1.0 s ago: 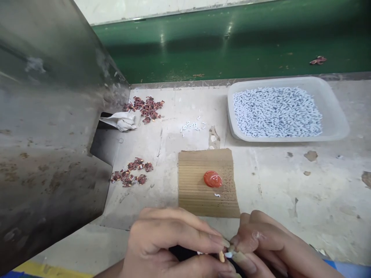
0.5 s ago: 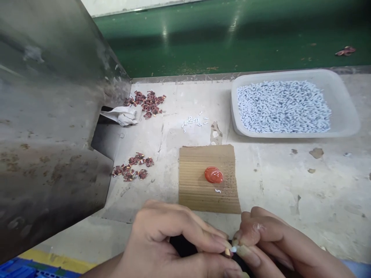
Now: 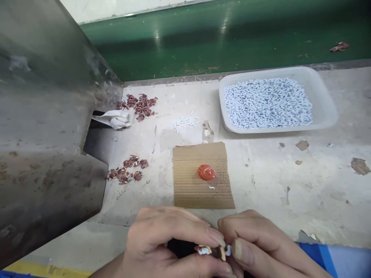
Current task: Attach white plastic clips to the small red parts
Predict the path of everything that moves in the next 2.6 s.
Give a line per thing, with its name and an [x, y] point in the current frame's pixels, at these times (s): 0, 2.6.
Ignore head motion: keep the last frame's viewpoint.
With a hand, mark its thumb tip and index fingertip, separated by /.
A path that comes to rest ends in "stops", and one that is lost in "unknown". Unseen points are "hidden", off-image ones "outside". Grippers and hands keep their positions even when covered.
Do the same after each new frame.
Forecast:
small red part: [213, 252] [223, 56]
left hand: [237, 277]/[239, 251] [157, 175]/[157, 174]
right hand: [221, 240]/outside [269, 103]/[263, 106]

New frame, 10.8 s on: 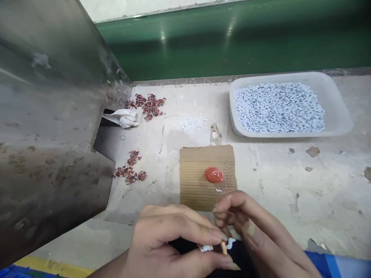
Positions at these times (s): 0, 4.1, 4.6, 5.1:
small red part: [216, 248] [267, 36] stops
small red part: hidden [187, 215] [178, 233] [174, 214]
left hand: [234, 259]/[233, 249] [229, 233]/[232, 204] [226, 241]/[223, 236] [194, 216]/[202, 203]
right hand: [238, 225]/[218, 214] [273, 221]/[258, 218] unknown

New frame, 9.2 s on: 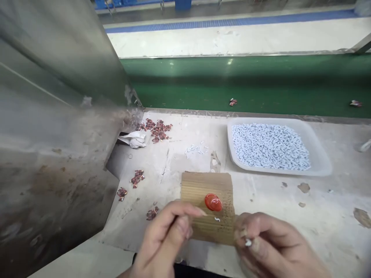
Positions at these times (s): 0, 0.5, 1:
left hand: [184, 224]/[199, 218] [219, 276]/[221, 274] [191, 256]/[198, 234]

